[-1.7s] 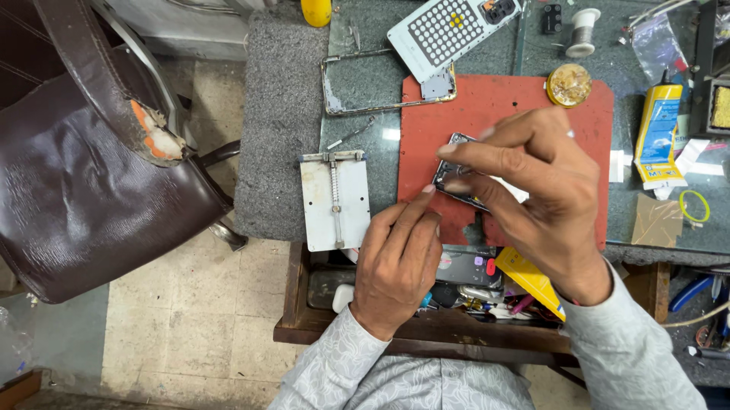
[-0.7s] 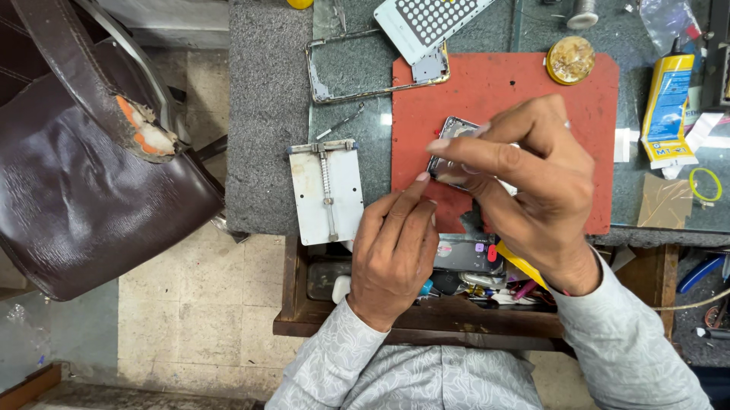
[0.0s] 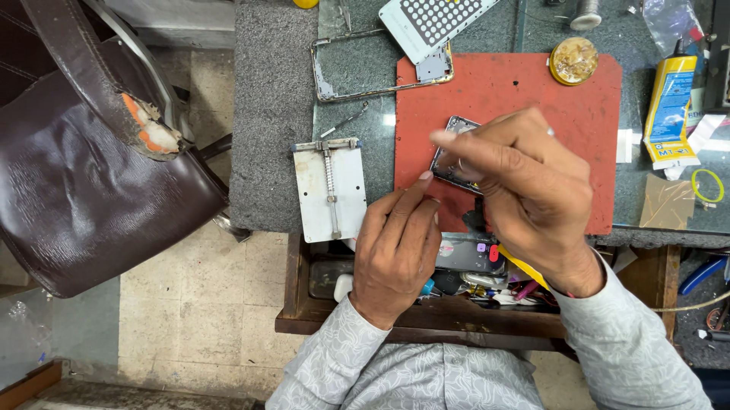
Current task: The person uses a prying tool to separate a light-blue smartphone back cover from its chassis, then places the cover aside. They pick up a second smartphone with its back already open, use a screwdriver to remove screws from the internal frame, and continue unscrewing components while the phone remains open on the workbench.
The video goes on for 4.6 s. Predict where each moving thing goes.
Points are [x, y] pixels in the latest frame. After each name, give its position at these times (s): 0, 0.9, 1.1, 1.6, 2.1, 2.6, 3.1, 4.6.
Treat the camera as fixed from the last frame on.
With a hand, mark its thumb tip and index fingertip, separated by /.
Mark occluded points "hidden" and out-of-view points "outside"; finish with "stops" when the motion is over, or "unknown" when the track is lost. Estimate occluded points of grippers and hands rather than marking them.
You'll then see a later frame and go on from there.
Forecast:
grey precision screwdriver with red cap: [462, 166] [538, 172] [527, 180] [529, 179] [514, 108] [503, 112] hidden [468, 139]
left hand: [430, 216]/[430, 200] [443, 204]/[442, 191] [450, 201]/[449, 186] [459, 204]/[461, 183] [441, 190]/[429, 152] [434, 184]/[427, 148] [433, 182]/[425, 153] [430, 190]/[427, 158]
right hand: [478, 162]/[443, 125] [533, 178]/[586, 123] [525, 187]/[572, 132] [524, 187]/[569, 141] [510, 115]/[539, 57] [496, 120]/[526, 57] [450, 144]/[464, 109] [481, 135]/[457, 94]

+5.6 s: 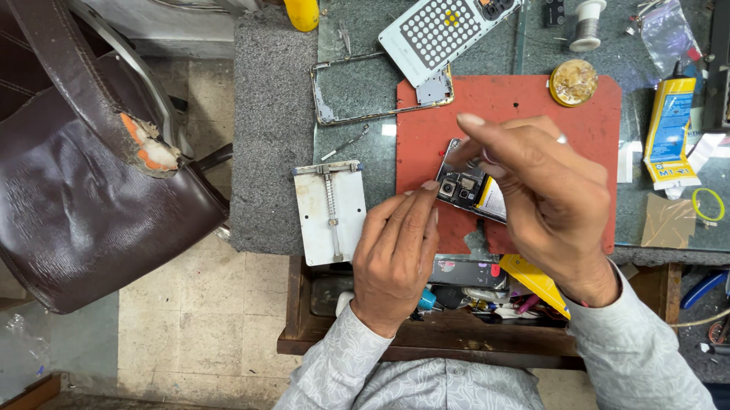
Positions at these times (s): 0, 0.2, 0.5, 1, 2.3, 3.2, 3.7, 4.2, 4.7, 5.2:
grey precision screwdriver with red cap: [479, 157] [482, 157] [537, 164] [546, 190] [508, 115] [481, 121] [495, 122] [495, 121] [492, 124] [485, 125]
left hand: [430, 214]/[429, 184] [429, 213]/[430, 184] [443, 214]/[431, 181] [455, 215]/[457, 198] [437, 186]/[429, 151] [434, 186]/[428, 154] [435, 187]/[429, 161] [436, 189]/[432, 163] stops
right hand: [492, 160]/[472, 118] [486, 169]/[494, 106] [521, 173]/[578, 109] [535, 200]/[590, 147] [506, 125]/[528, 66] [484, 128]/[477, 84] [482, 133]/[497, 106] [478, 137]/[489, 88] [488, 118]/[479, 83] [495, 122]/[482, 76]

